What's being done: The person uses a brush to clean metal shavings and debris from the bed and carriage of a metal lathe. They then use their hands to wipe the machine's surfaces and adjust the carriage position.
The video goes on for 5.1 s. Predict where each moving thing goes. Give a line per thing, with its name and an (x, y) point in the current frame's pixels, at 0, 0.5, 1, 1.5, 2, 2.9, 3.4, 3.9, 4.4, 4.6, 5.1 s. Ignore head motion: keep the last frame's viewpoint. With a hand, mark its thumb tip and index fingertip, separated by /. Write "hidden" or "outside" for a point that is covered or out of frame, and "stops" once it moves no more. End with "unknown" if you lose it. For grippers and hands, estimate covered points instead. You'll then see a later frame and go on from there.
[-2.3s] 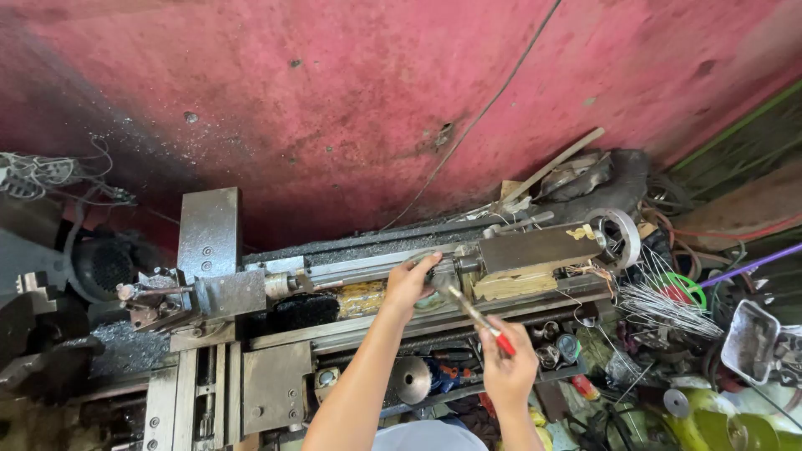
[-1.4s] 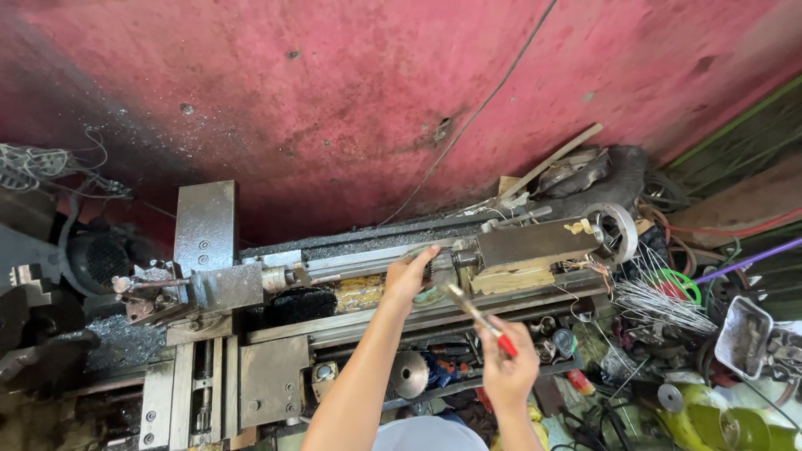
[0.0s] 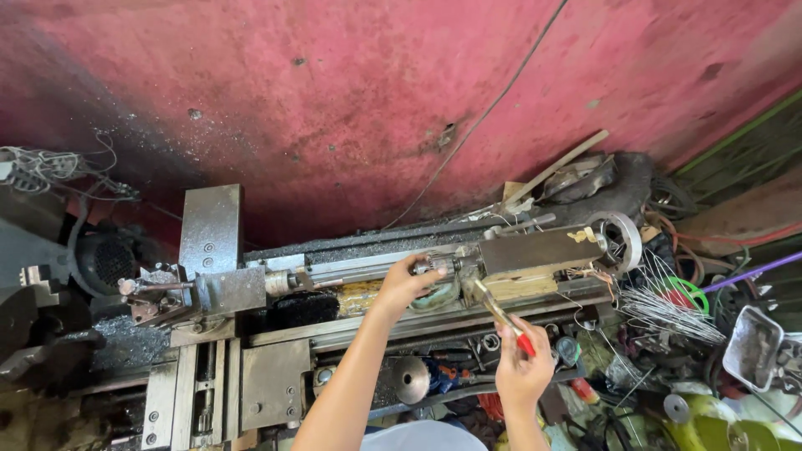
red-handled brush: (501, 318) (481, 319) (485, 317) (476, 325) (474, 321) (485, 325) (484, 325) (497, 323) (491, 316) (496, 320) (488, 315)
left hand: (445, 270)/(431, 257) (445, 259)/(434, 268) (432, 250)/(432, 272) (444, 265)/(433, 267) (443, 256)/(432, 268) (445, 258)/(424, 259) (441, 258)/(435, 262) (443, 269)/(432, 259) (439, 255)/(431, 274) (440, 266)/(427, 259) (437, 254)/(430, 263)
right hand: (509, 331)/(513, 322) (487, 335)/(493, 323) (491, 332)/(497, 321) (482, 340)/(487, 328) (479, 338)/(486, 324) (492, 340)/(495, 327) (491, 340)/(494, 330) (503, 340)/(507, 328) (498, 334)/(504, 322) (503, 338)/(507, 324) (494, 333)/(499, 319)

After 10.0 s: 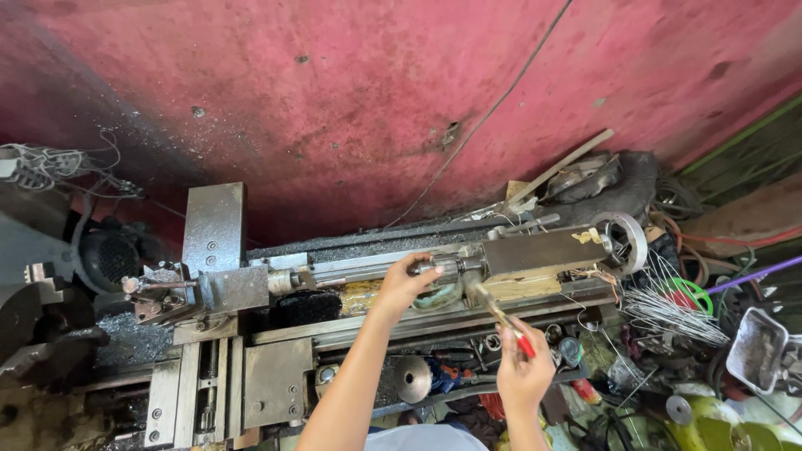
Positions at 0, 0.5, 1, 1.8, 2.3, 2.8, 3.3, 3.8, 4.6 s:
left hand: (441, 268)/(435, 258) (441, 262)/(432, 261) (440, 256)/(436, 266) (439, 255)/(434, 268) (437, 253)/(436, 262) (442, 263)/(433, 259) (440, 256)/(436, 271) stops
right hand: (505, 334)/(511, 324) (505, 330)/(511, 320) (501, 330)/(507, 319) (490, 334)/(494, 322) (491, 337)/(492, 326) (500, 339)/(501, 328) (506, 335)/(510, 324) (507, 334)/(512, 323) (491, 331)/(495, 318)

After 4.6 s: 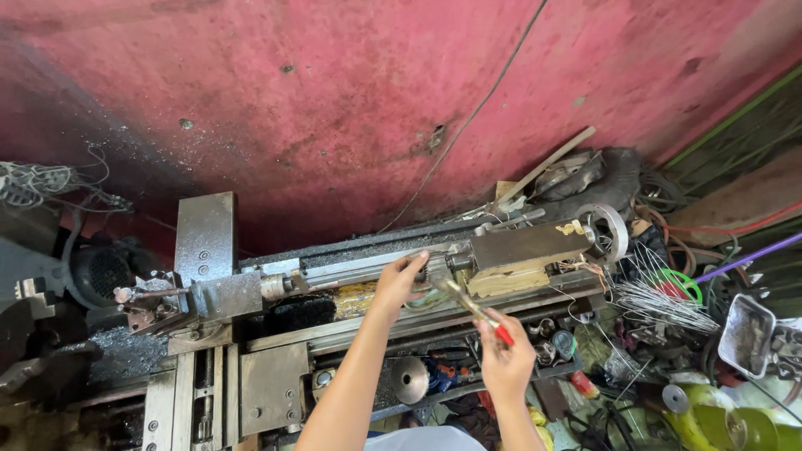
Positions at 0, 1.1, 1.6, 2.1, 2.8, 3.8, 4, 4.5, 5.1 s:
red-handled brush: (475, 309) (487, 312) (485, 308) (484, 309) (496, 309) (467, 314) (496, 308) (466, 313) (479, 306)
right hand: (482, 326)/(486, 312) (494, 327)/(499, 316) (493, 322)/(498, 312) (490, 324)/(497, 313) (500, 323)/(507, 312) (475, 330)/(479, 315) (498, 323)/(505, 312) (473, 330)/(477, 316) (486, 321)/(492, 311)

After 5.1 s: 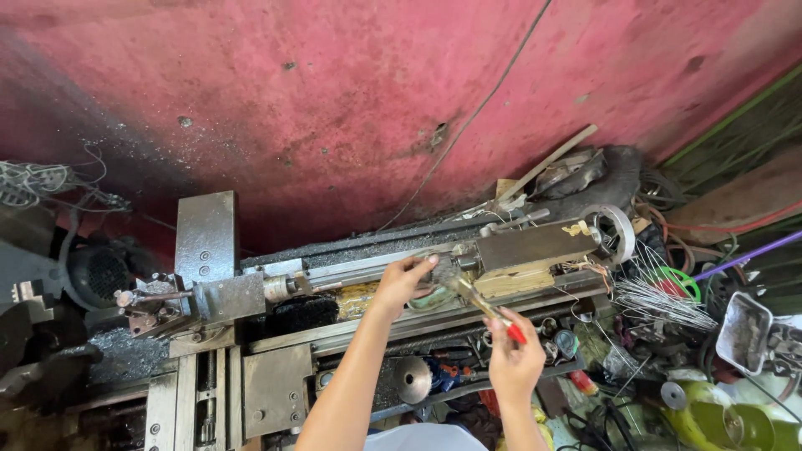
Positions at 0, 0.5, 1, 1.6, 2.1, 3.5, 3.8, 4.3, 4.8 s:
red-handled brush: (486, 308) (487, 310) (489, 311) (507, 314) (505, 311) (502, 309) (475, 315) stops
right hand: (494, 323)/(499, 312) (496, 324)/(501, 313) (497, 325)/(502, 314) (512, 327)/(520, 316) (510, 325)/(517, 313) (509, 323)/(515, 314) (484, 330)/(488, 318) stops

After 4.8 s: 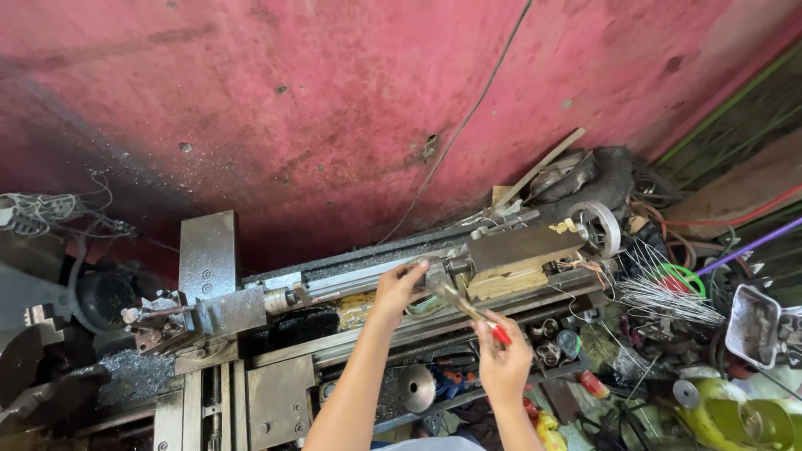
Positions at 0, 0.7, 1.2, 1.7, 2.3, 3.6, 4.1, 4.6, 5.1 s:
red-handled brush: (471, 312) (493, 310) (490, 310) (489, 311) (497, 308) (497, 307) (495, 308) (479, 311) (494, 308)
right hand: (478, 327)/(484, 315) (499, 327)/(503, 315) (497, 327)/(503, 314) (495, 327)/(499, 315) (501, 323)/(506, 310) (503, 320)/(509, 309) (500, 324)/(505, 313) (487, 326)/(491, 314) (500, 322)/(506, 311)

